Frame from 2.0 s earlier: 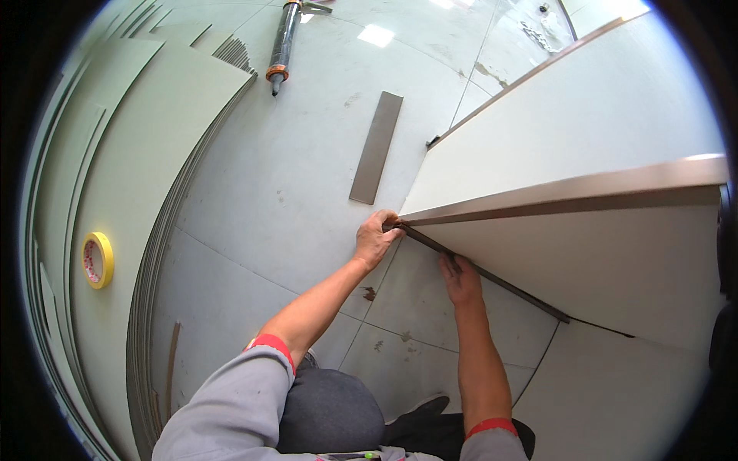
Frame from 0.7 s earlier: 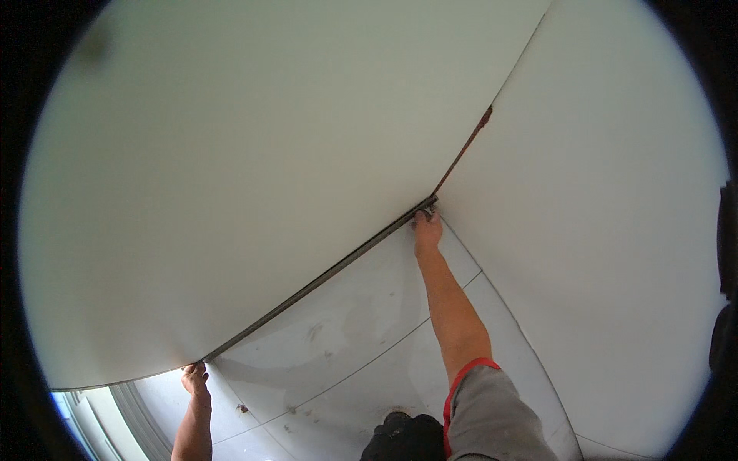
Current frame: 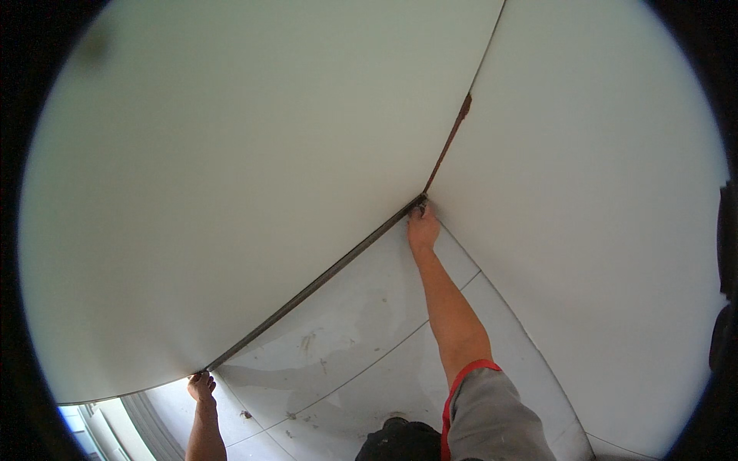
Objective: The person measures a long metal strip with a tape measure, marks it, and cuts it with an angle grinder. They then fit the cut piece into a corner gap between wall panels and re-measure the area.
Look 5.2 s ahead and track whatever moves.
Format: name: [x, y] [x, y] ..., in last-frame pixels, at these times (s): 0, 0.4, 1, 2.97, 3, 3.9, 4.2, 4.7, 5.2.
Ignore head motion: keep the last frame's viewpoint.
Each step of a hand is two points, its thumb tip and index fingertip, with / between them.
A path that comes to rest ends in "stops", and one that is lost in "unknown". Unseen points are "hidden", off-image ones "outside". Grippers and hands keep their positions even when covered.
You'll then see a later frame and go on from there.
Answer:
long brown metal strip: [321, 280] [320, 280] [324, 278] [327, 377] stops
yellow tape measure: hidden hidden hidden outside outside [224, 459] [225, 452] [238, 438] [242, 450]
small dark trim piece: [422, 209] [423, 206] [425, 206] hidden hidden hidden hidden hidden [446, 356]
left hand: [205, 371]/[203, 373] [206, 368]/[203, 370] [210, 365]/[205, 369] [232, 443]/[229, 439] [228, 453]/[227, 450] [226, 446]/[208, 406] [234, 446]/[211, 403] [248, 436]/[248, 428] [250, 442]/[253, 443]
right hand: [414, 210]/[422, 202] [418, 205]/[424, 199] [422, 208]/[426, 201] [414, 351]/[419, 343] [413, 352]/[417, 345] [211, 450]/[216, 441] [223, 436]/[222, 424] [243, 417]/[248, 406] [387, 351]/[387, 356]

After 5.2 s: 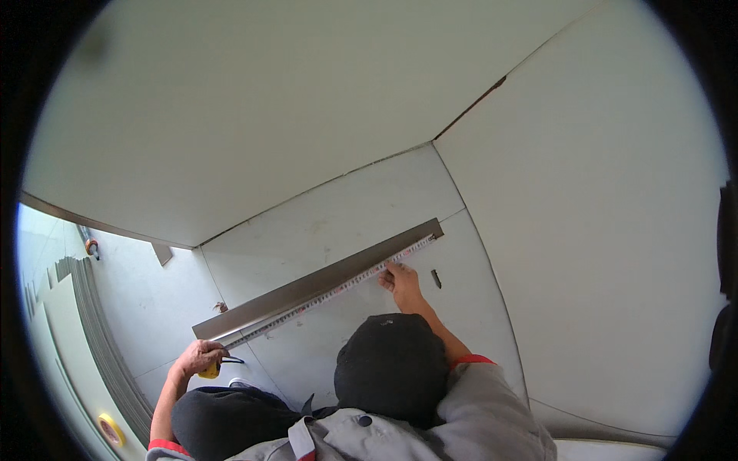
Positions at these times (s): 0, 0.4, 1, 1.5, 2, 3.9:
yellow tape measure: [210, 366] [195, 356] [213, 351] [190, 360] [194, 352] [166, 293]
left hand: [223, 354]/[224, 357] [205, 339]/[202, 347] [225, 335]/[223, 339] [196, 343]/[190, 350] [197, 335]/[190, 344] [180, 280]/[179, 281]
right hand: [391, 261]/[389, 266] [402, 245]/[401, 250] [418, 265]/[423, 258] [424, 262]/[423, 256] [434, 257]/[436, 254] [393, 170]/[389, 173]

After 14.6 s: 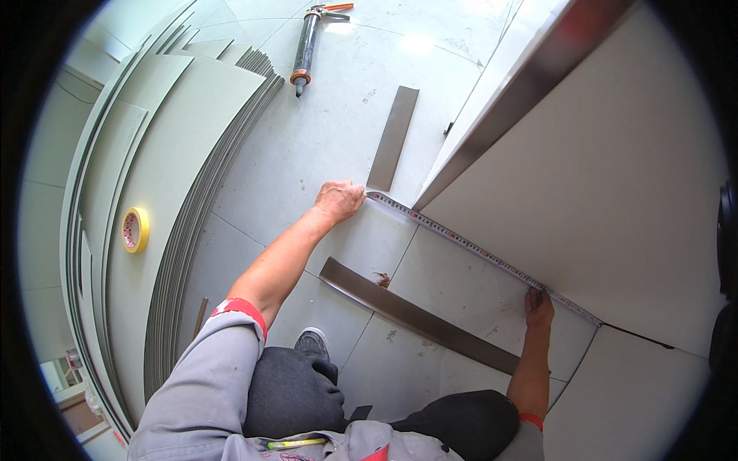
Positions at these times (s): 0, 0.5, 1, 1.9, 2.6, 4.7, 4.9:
yellow tape measure: [349, 198] [349, 198] [348, 198] [348, 198] [348, 197] [328, 256] [320, 273]
left hand: [365, 196]/[354, 196] [364, 196]/[354, 196] [364, 195]/[353, 196] [363, 196]/[353, 196] [364, 196]/[354, 196] [349, 248]/[341, 244] [344, 267]/[336, 264]
right hand: [546, 291]/[541, 287] [547, 292]/[541, 286] [546, 291]/[539, 287] [546, 290]/[540, 285] [546, 290]/[540, 287] [501, 298]/[496, 297] [489, 307]/[485, 309]

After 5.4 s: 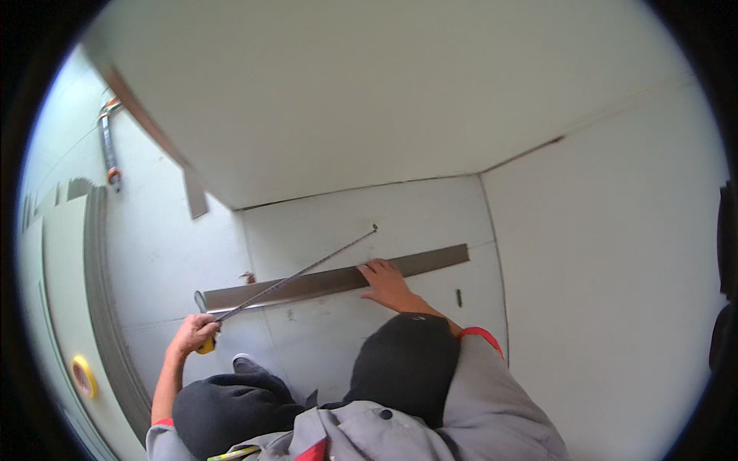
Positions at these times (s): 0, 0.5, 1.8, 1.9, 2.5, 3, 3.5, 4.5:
long brown metal strip: [340, 280] [355, 268] [337, 250] [342, 249] [338, 248] [320, 226] [338, 248] [173, 182]
yellow tape measure: [205, 343] [227, 337] [198, 352] [186, 347] [203, 409] [186, 381] hidden hidden
left hand: [216, 325]/[214, 331] [246, 331]/[247, 334] [195, 323]/[205, 329] [171, 321]/[186, 324] [230, 390]/[216, 380] [217, 395]/[217, 391] [249, 456]/[231, 443] outside
right hand: [364, 293]/[363, 267] [392, 288]/[388, 263] [384, 263]/[384, 262] [382, 261]/[383, 260] [378, 257]/[381, 252] [373, 239]/[376, 233] [387, 269]/[385, 267] unknown

